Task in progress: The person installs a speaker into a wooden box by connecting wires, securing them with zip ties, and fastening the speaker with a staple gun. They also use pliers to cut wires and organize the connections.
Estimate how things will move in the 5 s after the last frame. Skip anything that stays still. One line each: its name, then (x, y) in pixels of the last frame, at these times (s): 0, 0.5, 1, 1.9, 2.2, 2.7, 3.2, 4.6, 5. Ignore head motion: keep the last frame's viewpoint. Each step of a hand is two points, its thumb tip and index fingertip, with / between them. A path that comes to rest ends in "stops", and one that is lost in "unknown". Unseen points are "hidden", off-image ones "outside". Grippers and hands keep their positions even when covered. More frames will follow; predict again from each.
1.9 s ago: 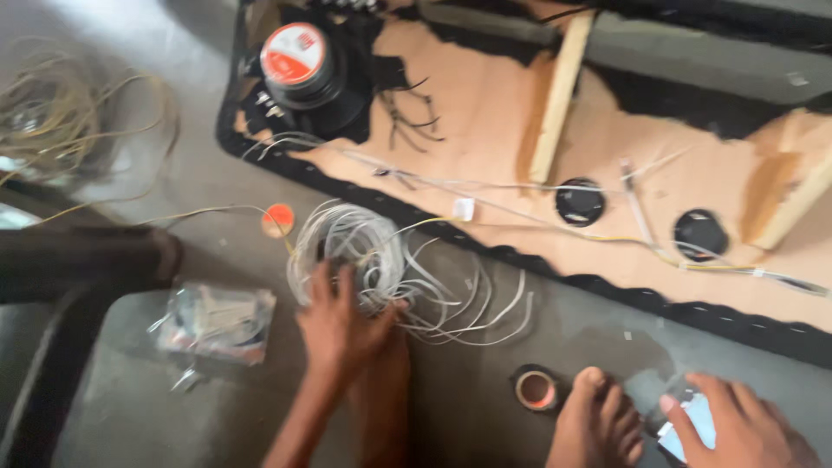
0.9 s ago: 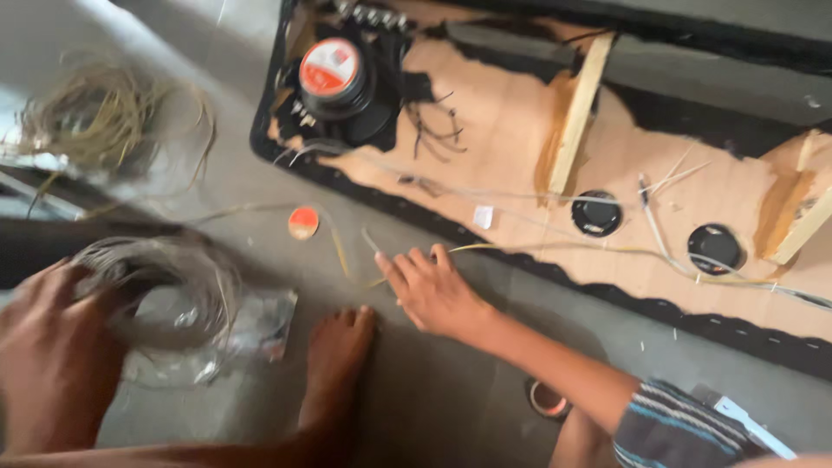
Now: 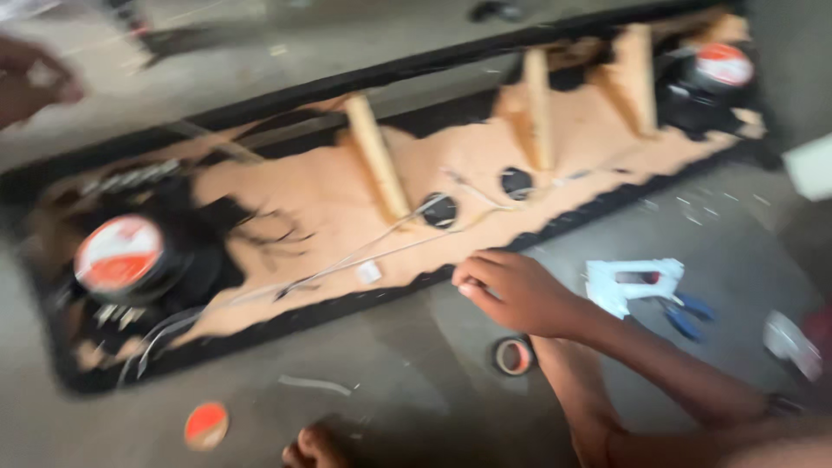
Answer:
blue-handled cutting pliers: (684, 312) (684, 312) hidden hidden hidden (588, 231) (18, 355) (29, 340) (38, 350)
coil of yellow wire: hidden hidden hidden (24, 267) (18, 296) outside outside outside outside
length of yellow wire: hidden hidden (167, 244) (231, 206) (224, 213) (191, 241) (157, 244) (130, 292) (100, 301)
right hand: (475, 287)/(473, 282) (610, 320)/(607, 313) (509, 367)/(503, 349) (515, 366)/(515, 355) (511, 359)/(510, 352) (540, 292)/(529, 266) (65, 367)/(49, 335) (58, 359)/(50, 346) (56, 378)/(30, 337)

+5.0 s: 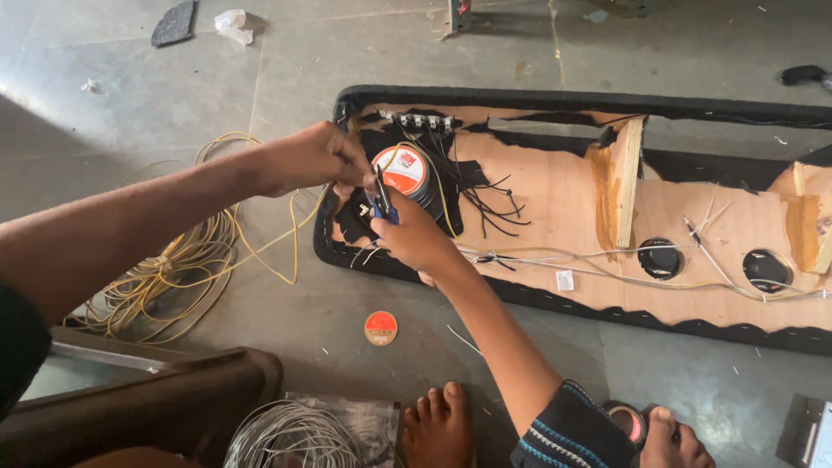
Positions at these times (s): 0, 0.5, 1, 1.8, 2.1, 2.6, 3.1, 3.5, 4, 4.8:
blue-handled cutting pliers: (382, 200) (381, 217) (400, 331) (436, 356) stops
coil of yellow wire: (169, 270) (159, 256) (164, 242) (198, 270) stops
length of yellow wire: (439, 192) (439, 192) (439, 192) (470, 195) (479, 195) (472, 193) (478, 192) (468, 214) (476, 179) (476, 179)
left hand: (368, 181)/(369, 189) (365, 201)/(367, 209) (345, 225)/(311, 225) (493, 191)/(499, 186) (520, 176)/(537, 161) (542, 146)/(540, 133) (547, 145)/(531, 141) (538, 178)/(530, 152) (513, 235)/(514, 225) (446, 419)/(429, 407)
right hand: (373, 222)/(370, 193) (374, 235)/(366, 216) (408, 340)/(411, 325) (456, 238)/(458, 234) (459, 240)/(459, 234) (452, 254)/(461, 225) (457, 252)/(467, 221) (455, 295)/(463, 250) (678, 414)/(680, 406) (562, 298)/(549, 270)

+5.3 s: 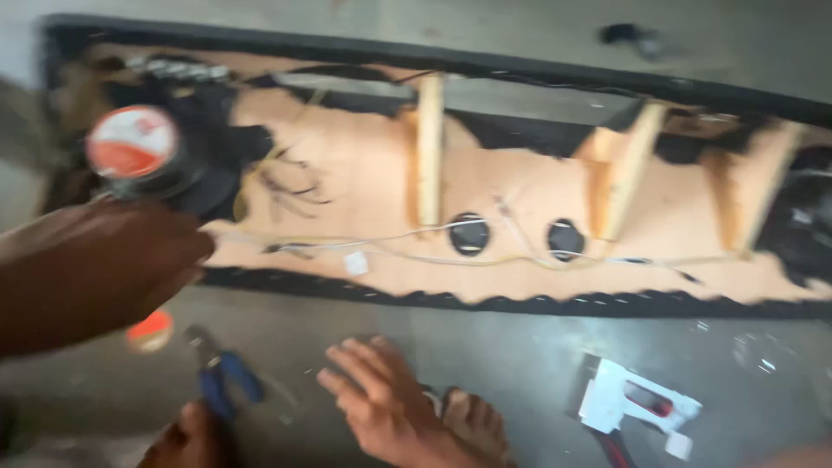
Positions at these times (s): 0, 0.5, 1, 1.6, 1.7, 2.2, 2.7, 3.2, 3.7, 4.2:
left hand: (255, 377)/(264, 387) (458, 395)/(479, 410) (229, 382)/(246, 393) (229, 393)/(222, 382) (232, 392)/(228, 379) (139, 372)/(134, 353) unknown
right hand: (358, 401)/(342, 373) (538, 304)/(540, 283) (552, 226)/(546, 226) (367, 403)/(346, 389) (392, 364)/(381, 350) (415, 312)/(413, 294) (470, 3)/outside unknown

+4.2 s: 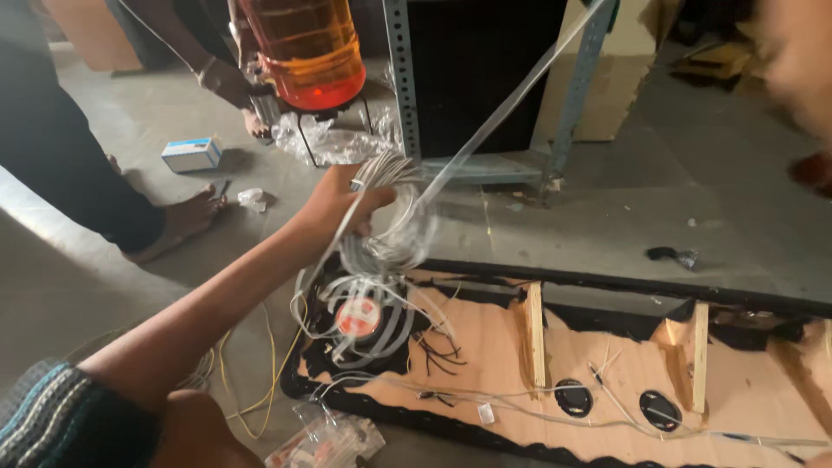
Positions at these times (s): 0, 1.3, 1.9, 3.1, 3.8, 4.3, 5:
coil of white wire: (387, 221) outside (318, 424) (303, 373) (370, 416) (363, 415) (355, 422)
coil of yellow wire: (195, 371) (195, 371) (93, 355) (181, 323) (211, 341) (209, 340) (209, 350)
left hand: (392, 198)/(390, 196) outside/(273, 454) (257, 271)/(248, 271) (395, 353)/(402, 349) (389, 360)/(392, 355) (378, 364)/(380, 357) (382, 386)/(386, 389)
right hand: (602, 155)/(580, 153) (503, 354)/(470, 336) (486, 360)/(464, 358) (421, 353)/(422, 325) (398, 364)/(406, 335) (391, 372)/(396, 323) (394, 391)/(385, 345)

